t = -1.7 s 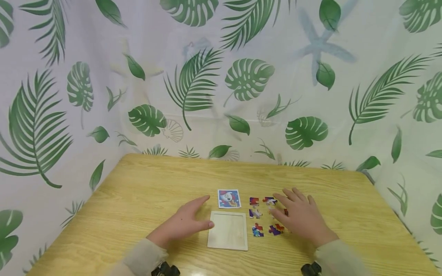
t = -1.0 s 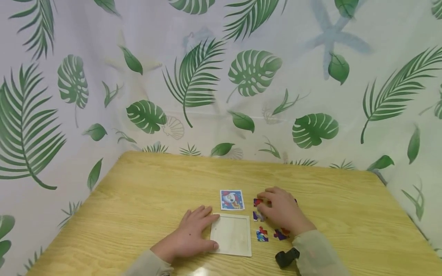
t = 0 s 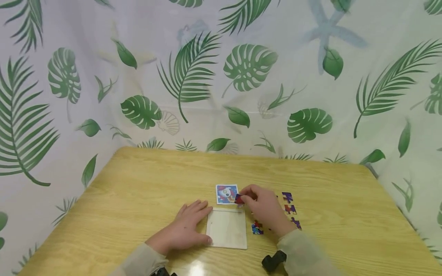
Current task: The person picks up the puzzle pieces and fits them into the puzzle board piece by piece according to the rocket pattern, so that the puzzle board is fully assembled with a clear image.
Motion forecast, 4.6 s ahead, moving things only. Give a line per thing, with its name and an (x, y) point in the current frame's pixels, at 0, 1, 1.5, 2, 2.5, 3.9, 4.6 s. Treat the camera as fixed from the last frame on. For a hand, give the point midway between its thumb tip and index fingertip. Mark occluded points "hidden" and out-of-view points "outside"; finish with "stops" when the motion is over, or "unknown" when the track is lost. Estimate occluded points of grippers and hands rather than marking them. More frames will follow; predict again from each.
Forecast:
red and purple corner puzzle piece: (240, 199) (218, 216) stops
purple, white and red edge puzzle piece: (270, 196) (270, 196) (270, 196) (270, 196) hidden (266, 194) (227, 212)
right hand: (246, 191) (228, 216) (226, 216) (227, 215) (253, 193) (270, 190) (235, 204)

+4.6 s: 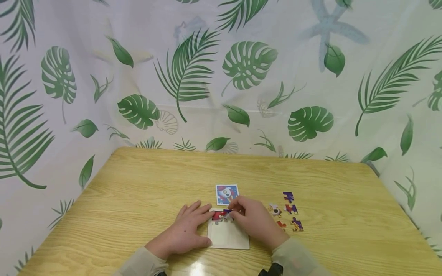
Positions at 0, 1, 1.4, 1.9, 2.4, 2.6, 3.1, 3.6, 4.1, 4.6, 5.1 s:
dark purple corner puzzle piece: (289, 196) (289, 196) (289, 196) (289, 196) (289, 196) (289, 196) (289, 196) (288, 195) (289, 192) (251, 206) (237, 216)
right hand: (235, 205) (234, 209) (235, 209) (234, 210) (234, 209) (240, 203) (284, 184) (291, 188) (292, 186) (257, 195) (244, 205)

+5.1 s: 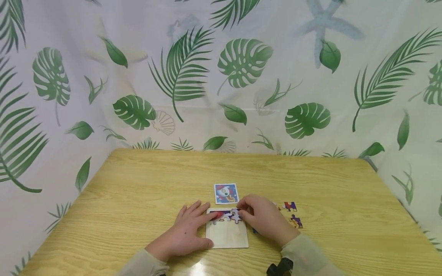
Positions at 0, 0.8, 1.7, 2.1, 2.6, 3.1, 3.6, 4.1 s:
white and purple edge puzzle piece: (255, 207) (255, 207) (255, 207) (255, 207) (255, 207) (254, 207) (255, 206) (239, 210)
right hand: (243, 204) (241, 209) (240, 210) (243, 207) (260, 194) (259, 200) (261, 201) (246, 204)

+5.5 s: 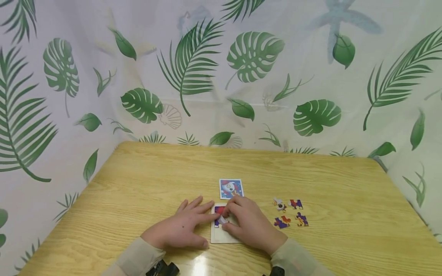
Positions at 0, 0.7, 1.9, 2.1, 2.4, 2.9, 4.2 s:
right hand: (229, 215) (230, 215) (230, 214) (230, 214) (231, 214) (253, 206) (255, 217)

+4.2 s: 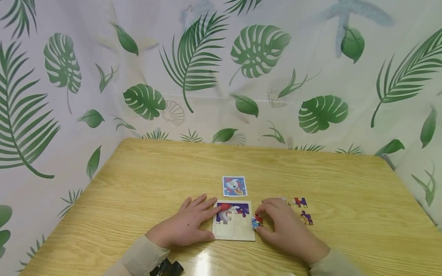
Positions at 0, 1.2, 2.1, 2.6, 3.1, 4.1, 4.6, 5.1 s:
blue and red corner puzzle piece: (257, 222) (221, 227) stops
right hand: (259, 215) (228, 221) (229, 219) (230, 218) (232, 220) (284, 190) (284, 192) (283, 195)

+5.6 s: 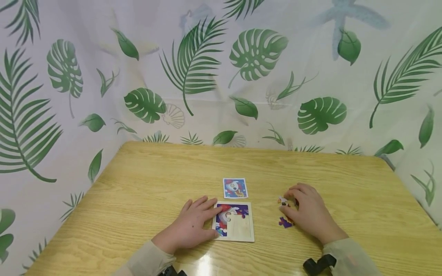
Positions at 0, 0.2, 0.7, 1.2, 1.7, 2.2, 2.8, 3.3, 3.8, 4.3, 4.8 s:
cartoon face puzzle piece: (284, 202) (284, 202) (283, 201) (255, 208) (232, 219) stops
right hand: (284, 196) (284, 197) (284, 192) (259, 196) (239, 205) (236, 205) (237, 205) stops

